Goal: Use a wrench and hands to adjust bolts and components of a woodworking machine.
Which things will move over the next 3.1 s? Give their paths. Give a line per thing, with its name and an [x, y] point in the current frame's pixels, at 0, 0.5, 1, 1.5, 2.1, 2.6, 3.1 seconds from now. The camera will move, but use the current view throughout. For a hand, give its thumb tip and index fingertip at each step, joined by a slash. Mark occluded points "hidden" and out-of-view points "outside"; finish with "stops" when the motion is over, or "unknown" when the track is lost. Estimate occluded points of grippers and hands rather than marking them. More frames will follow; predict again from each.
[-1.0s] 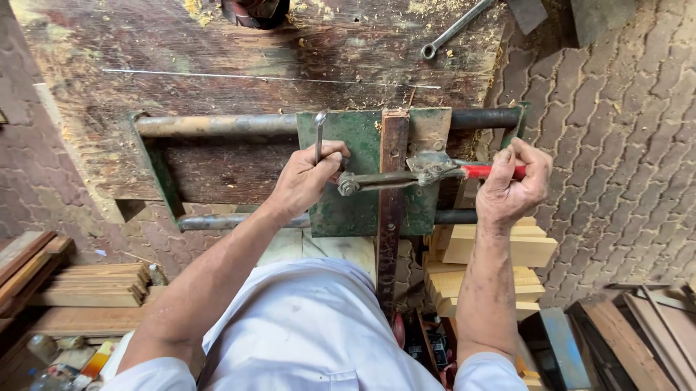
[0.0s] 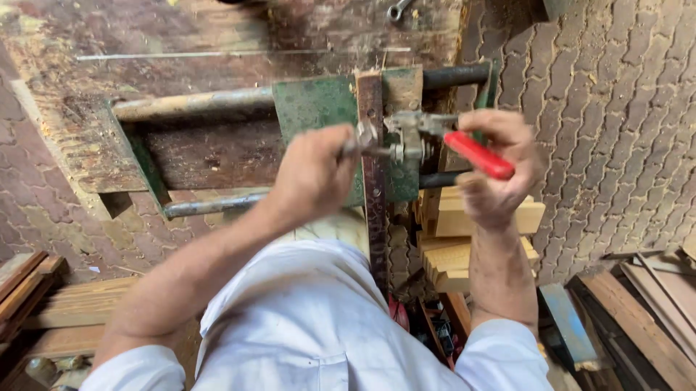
small steel wrench: [357, 139] [342, 118] [345, 131] [278, 132] [220, 188] [280, 183] [321, 119]
left hand: [344, 147]/[348, 163] [343, 131]/[345, 148] [368, 136]/[366, 154] [313, 127]/[327, 137] [236, 174]/[246, 181] [295, 169]/[295, 188] [337, 98]/[343, 122]
right hand: [476, 179]/[485, 125] [531, 179]/[558, 149] [463, 175]/[472, 165] [462, 150]/[487, 134] [445, 176]/[502, 138] [436, 172]/[474, 138] [449, 166]/[480, 136]

